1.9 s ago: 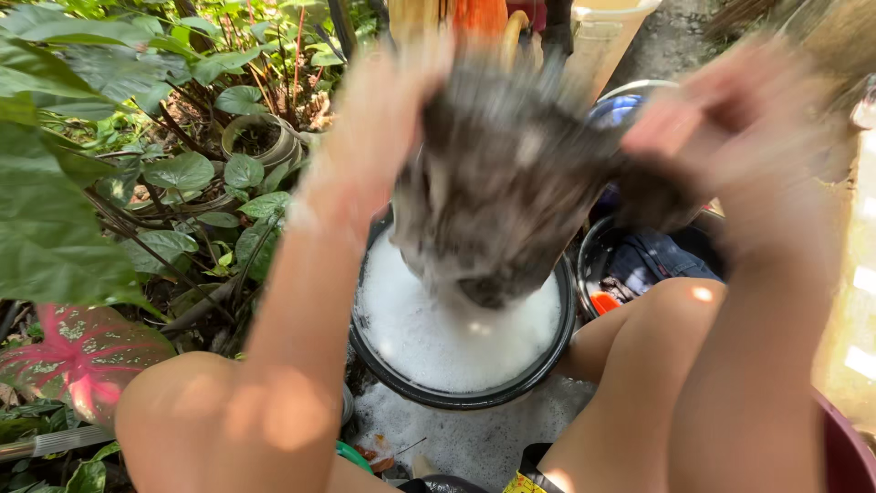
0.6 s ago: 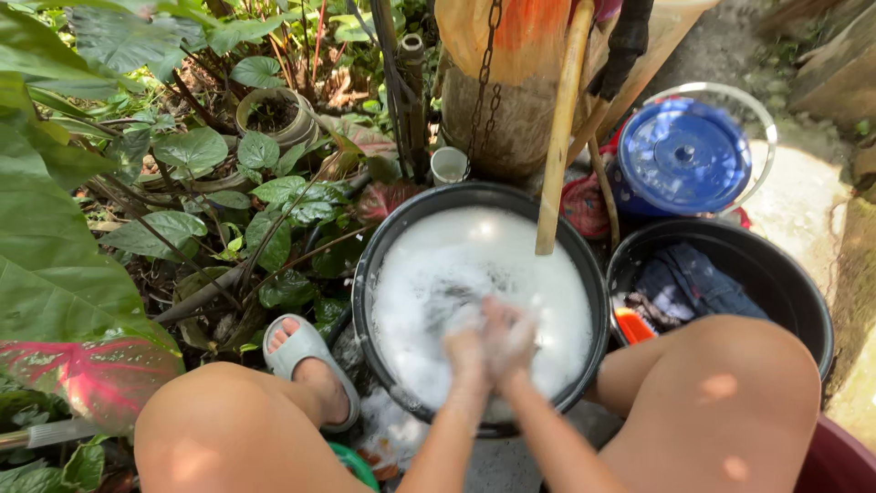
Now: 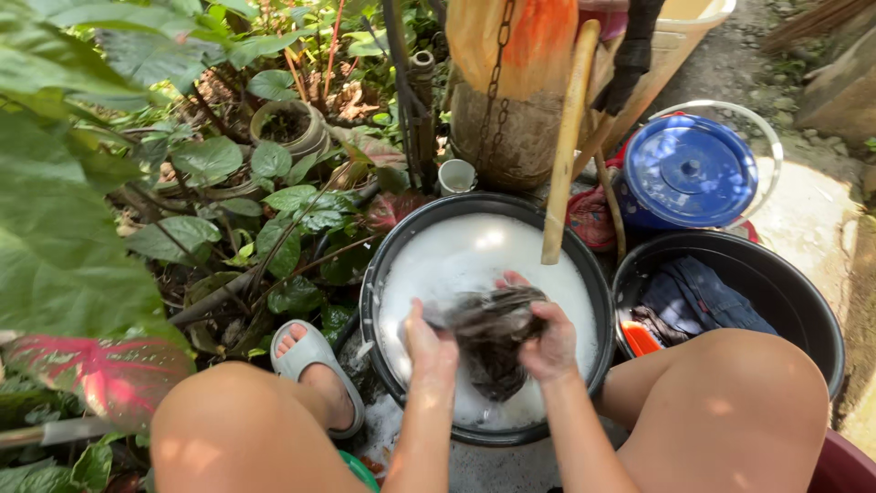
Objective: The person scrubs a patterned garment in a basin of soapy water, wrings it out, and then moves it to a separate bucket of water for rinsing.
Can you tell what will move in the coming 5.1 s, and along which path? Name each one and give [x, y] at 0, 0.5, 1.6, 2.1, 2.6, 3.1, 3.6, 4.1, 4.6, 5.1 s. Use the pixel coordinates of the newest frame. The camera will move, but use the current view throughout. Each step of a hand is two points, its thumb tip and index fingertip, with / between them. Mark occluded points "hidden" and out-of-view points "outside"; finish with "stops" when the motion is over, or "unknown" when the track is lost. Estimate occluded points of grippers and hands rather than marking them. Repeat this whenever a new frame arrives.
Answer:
dark brown patterned garment: [490, 333] [479, 376] [459, 332] [458, 322] [451, 327] [435, 295] [462, 311] [447, 324] [450, 328] [449, 309]
left hand: [412, 292]/[428, 285] [449, 291]/[443, 291] [437, 261]/[462, 274] [445, 285]/[453, 287] [470, 292]/[471, 291] [380, 256]/[412, 256] [421, 266]/[438, 267] [458, 270]/[473, 277] [426, 273]/[437, 273] [475, 289]/[485, 290]
right hand: [516, 306]/[502, 302] [466, 301]/[467, 299] [463, 268]/[458, 277] [471, 310]/[468, 269] [434, 305]/[426, 290] [490, 273]/[506, 234] [468, 309]/[464, 286] [478, 266]/[476, 282] [484, 334]/[481, 310] [470, 281]/[464, 291]

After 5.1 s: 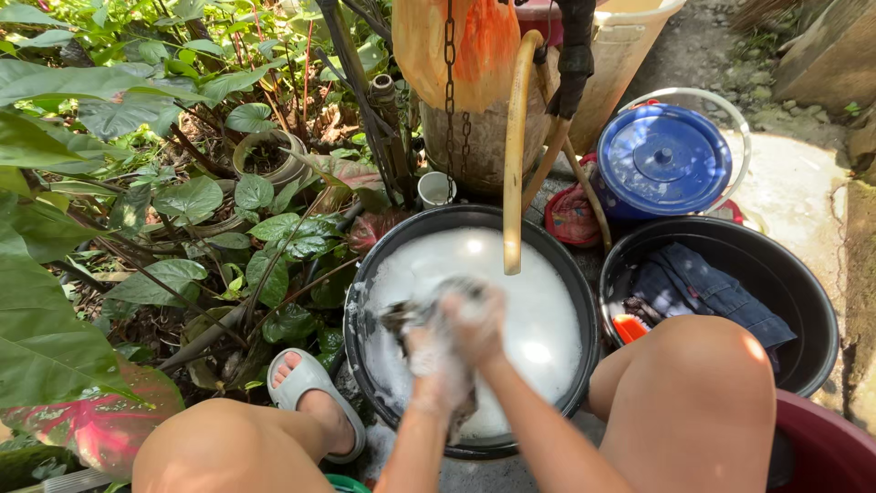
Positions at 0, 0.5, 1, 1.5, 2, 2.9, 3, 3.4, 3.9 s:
dark brown patterned garment: [431, 326] [446, 344] [424, 327] [458, 320] [448, 301] [460, 332] [480, 318] [460, 316] [479, 356]
left hand: [453, 304]/[465, 304] [427, 301]/[430, 305] [406, 328]/[443, 318] [397, 276]/[442, 282] [389, 267]/[408, 265] [443, 291]/[461, 300] [426, 278]/[443, 305] [446, 300]/[433, 314] [452, 293]/[451, 294]
right hand: [449, 296]/[445, 306] [465, 339]/[455, 305] [402, 346]/[410, 340] [485, 278]/[489, 273] [508, 270]/[513, 282] [480, 292]/[477, 292] [525, 254]/[522, 261] [475, 298]/[490, 277] [495, 303]/[496, 294]

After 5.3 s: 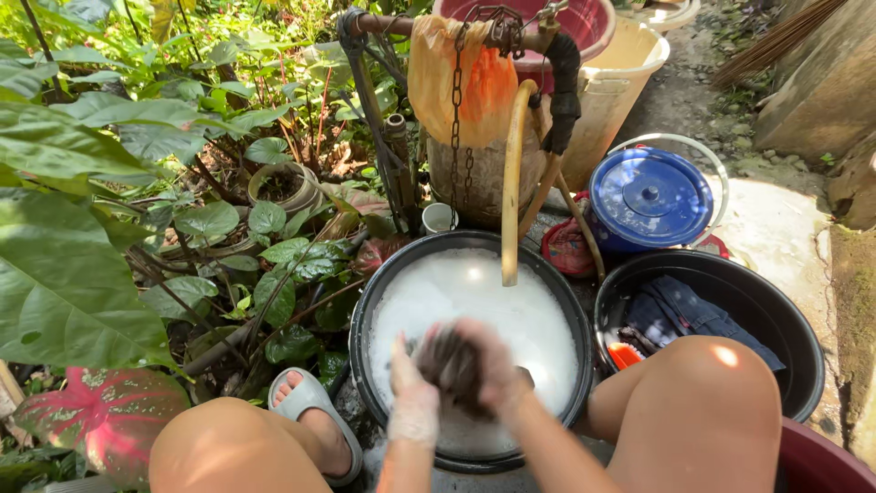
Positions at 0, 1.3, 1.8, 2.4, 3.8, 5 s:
dark brown patterned garment: [452, 367] [432, 365] [454, 349] [468, 356] [449, 351] [443, 343]
left hand: [403, 331]/[425, 332] [445, 329]/[454, 332] [473, 387]/[467, 370] [435, 316]/[439, 315] [436, 326]/[455, 326] [444, 315]/[454, 307]
right hand: [465, 322]/[453, 330] [450, 317]/[446, 334] [486, 273]/[454, 278] [419, 345]/[416, 330] [436, 337]/[444, 326] [432, 334]/[434, 318]

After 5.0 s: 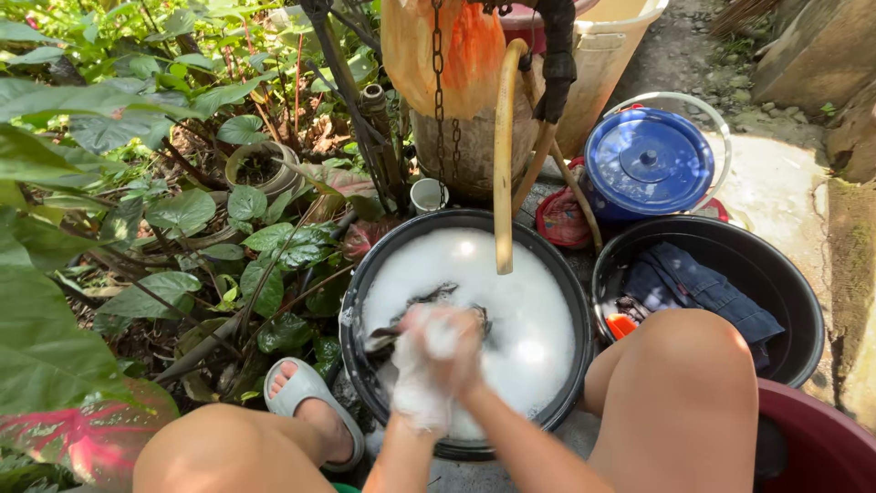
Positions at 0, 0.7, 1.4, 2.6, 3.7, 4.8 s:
dark brown patterned garment: [427, 331] [438, 344] [425, 347] [475, 339] [449, 327] [464, 359]
left hand: [427, 302]/[438, 292] [432, 304]/[441, 304] [445, 305]/[455, 308] [423, 297]/[438, 306] [421, 299]/[440, 298] [397, 310]/[413, 307]
right hand: [414, 324]/[416, 306] [465, 347]/[462, 291] [455, 304]/[461, 301] [433, 326]/[430, 310] [454, 301]/[455, 304] [490, 313]/[461, 305]

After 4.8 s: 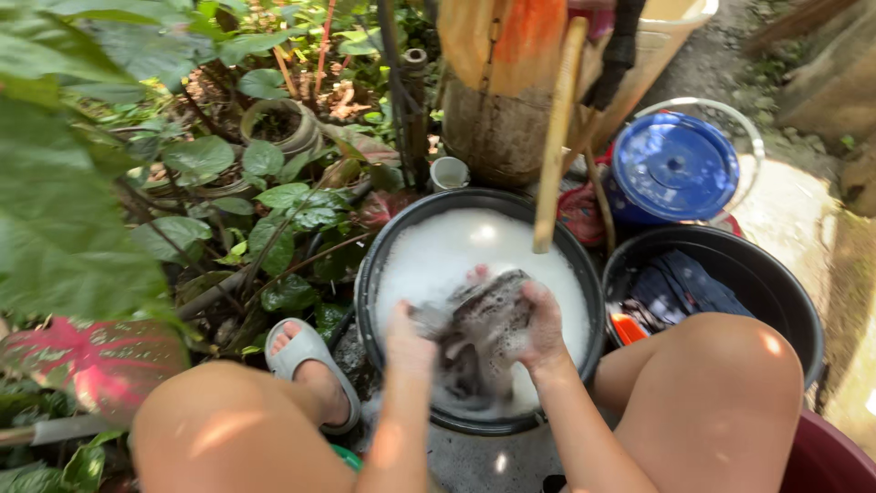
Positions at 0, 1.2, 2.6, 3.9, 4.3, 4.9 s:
dark brown patterned garment: [476, 340] [447, 332] [441, 312] [455, 305] [448, 291] [440, 302]
left hand: [412, 285]/[426, 283] [466, 305]/[475, 321] [409, 263]/[430, 261] [429, 252]/[434, 248] [409, 258]/[420, 255] [432, 294]/[469, 290]
right hand: [513, 295]/[482, 285] [504, 293]/[495, 302] [474, 230]/[465, 235] [475, 254]/[491, 244] [478, 311]/[474, 284] [458, 277]/[458, 284]

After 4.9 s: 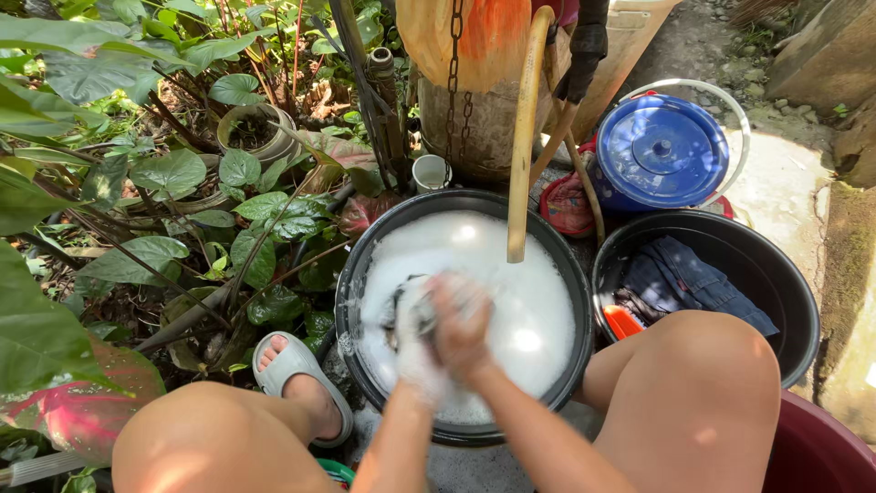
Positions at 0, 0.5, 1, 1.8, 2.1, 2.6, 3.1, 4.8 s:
dark brown patterned garment: [427, 315] [452, 329] [422, 312] [448, 300] [424, 328] [481, 297] [445, 311] [529, 152]
left hand: [417, 308]/[456, 301] [432, 293]/[435, 290] [440, 286]/[449, 278] [390, 273]/[391, 266] [428, 301]/[448, 299] [395, 281]/[407, 311] [442, 313]/[432, 284] unknown
right hand: [444, 288]/[446, 294] [482, 359]/[478, 309] [447, 286]/[458, 267] [486, 290]/[459, 264] [459, 299]/[460, 277] [572, 238]/[567, 258] [448, 311]/[474, 291] [731, 65]/[723, 44]

